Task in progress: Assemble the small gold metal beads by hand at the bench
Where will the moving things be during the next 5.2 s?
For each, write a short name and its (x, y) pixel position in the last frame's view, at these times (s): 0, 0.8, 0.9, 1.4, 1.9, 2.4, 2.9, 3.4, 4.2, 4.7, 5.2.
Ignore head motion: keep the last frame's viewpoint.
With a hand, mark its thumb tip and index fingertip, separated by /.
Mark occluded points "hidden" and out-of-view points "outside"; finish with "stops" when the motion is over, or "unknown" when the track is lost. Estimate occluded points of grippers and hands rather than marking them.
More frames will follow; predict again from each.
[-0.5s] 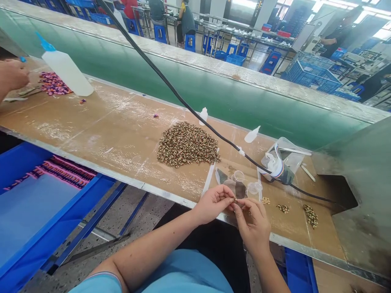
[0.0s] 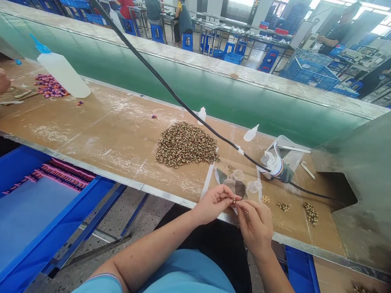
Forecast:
small gold metal bead: (235, 200) (222, 189) (215, 184) (215, 175) (218, 177) (218, 178) (216, 173) (210, 164) (210, 164) (210, 164) (215, 172)
left hand: (238, 201)/(233, 198) (224, 191)/(220, 191) (214, 185)/(214, 186) (211, 180)/(216, 185) (215, 181)/(217, 186) (215, 180)/(214, 182) (213, 177)/(213, 180) (208, 167)/(209, 170) (207, 166)/(208, 169) (207, 167)/(209, 169) (214, 176)/(215, 177)
right hand: (239, 206)/(236, 203) (236, 204)/(235, 197) (229, 197)/(230, 189) (224, 182)/(220, 174) (223, 183)/(217, 176) (223, 183)/(218, 178) (223, 182)/(219, 177) (205, 192)/(206, 193) (191, 193)/(191, 195) (192, 192)/(192, 197) (232, 194)/(233, 196)

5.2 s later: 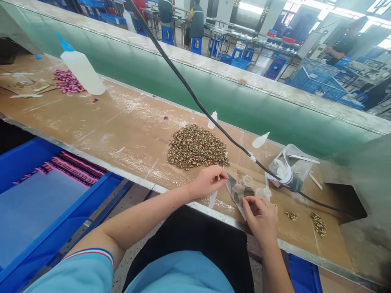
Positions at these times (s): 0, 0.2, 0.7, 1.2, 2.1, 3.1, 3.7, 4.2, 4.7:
small gold metal bead: (227, 177) (241, 189) (239, 189) (240, 189) (240, 189) (243, 200) (242, 200) stops
left hand: (226, 180)/(227, 181) (241, 192)/(238, 189) (240, 193)/(236, 189) (240, 193)/(237, 189) (242, 193)/(237, 189) (247, 199)/(240, 196) (246, 199)/(240, 196) (245, 198)/(238, 195) (246, 196)/(238, 193)
right hand: (243, 199)/(243, 202) (246, 202)/(244, 202) (251, 210)/(248, 204) (253, 203)/(251, 204) (250, 201)/(249, 206) (249, 201)/(247, 204) (247, 200)/(244, 203) (245, 200)/(242, 202) (245, 202)/(242, 199)

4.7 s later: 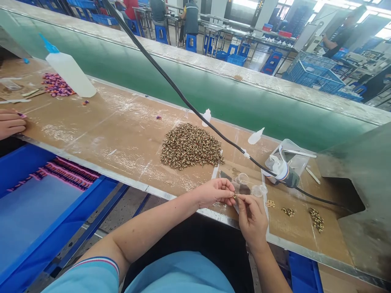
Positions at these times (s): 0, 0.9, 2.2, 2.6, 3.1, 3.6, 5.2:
small gold metal bead: (235, 195) (238, 198) (272, 211) (299, 218) (306, 222) (302, 222) (301, 218)
left hand: (239, 194)/(233, 192) (242, 199)/(236, 196) (240, 204)/(239, 198) (241, 203)/(238, 200) (246, 202)/(238, 198) (247, 202)/(237, 200) unknown
right hand: (240, 201)/(236, 197) (241, 202)/(240, 201) (273, 211)/(271, 214) (301, 218)/(295, 219) (306, 221)/(299, 221) (304, 221)/(296, 220) (306, 219)/(294, 226)

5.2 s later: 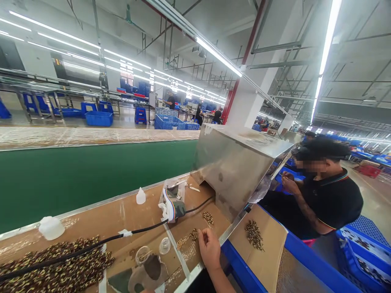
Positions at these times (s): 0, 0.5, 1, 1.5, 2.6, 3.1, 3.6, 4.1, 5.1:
tiny gold metal fitting: hidden hidden hidden hidden hidden hidden (177, 248) (177, 250) (155, 274)
right hand: (200, 230)/(201, 240) (198, 232)/(200, 242) (201, 233)/(200, 244) (196, 236)/(198, 235) (181, 249)/(181, 253) (180, 249)/(180, 252) (178, 249)/(179, 250) (177, 250)/(179, 252) (158, 274)/(157, 278)

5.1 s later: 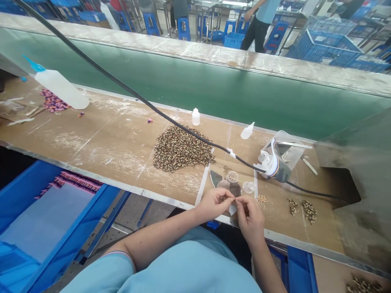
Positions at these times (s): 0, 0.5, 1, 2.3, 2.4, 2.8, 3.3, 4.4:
tiny gold metal fitting: (236, 199) (235, 199) (234, 198) (238, 198) (239, 198) (241, 199) hidden (254, 193)
small gold metal bead: hidden hidden hidden hidden hidden hidden (190, 166) (231, 201)
left hand: (235, 200)/(235, 202) (230, 200)/(233, 203) (230, 200)/(232, 204) (229, 199)/(233, 200) (226, 197)/(230, 199) (187, 165)/(193, 165) (189, 170)/(194, 174) (235, 201)/(231, 200)

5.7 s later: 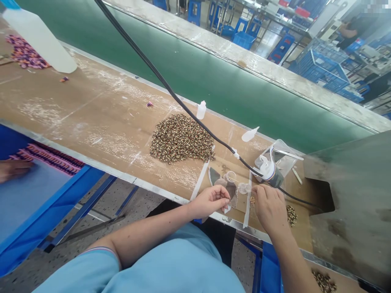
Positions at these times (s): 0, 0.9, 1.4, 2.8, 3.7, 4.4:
tiny gold metal fitting: (253, 188) (256, 189) (232, 198) stops
right hand: (255, 191)/(252, 192) (257, 193)/(254, 194) (235, 199)/(233, 203) (233, 202)/(229, 203) (234, 203)/(231, 206) (233, 210)/(230, 201)

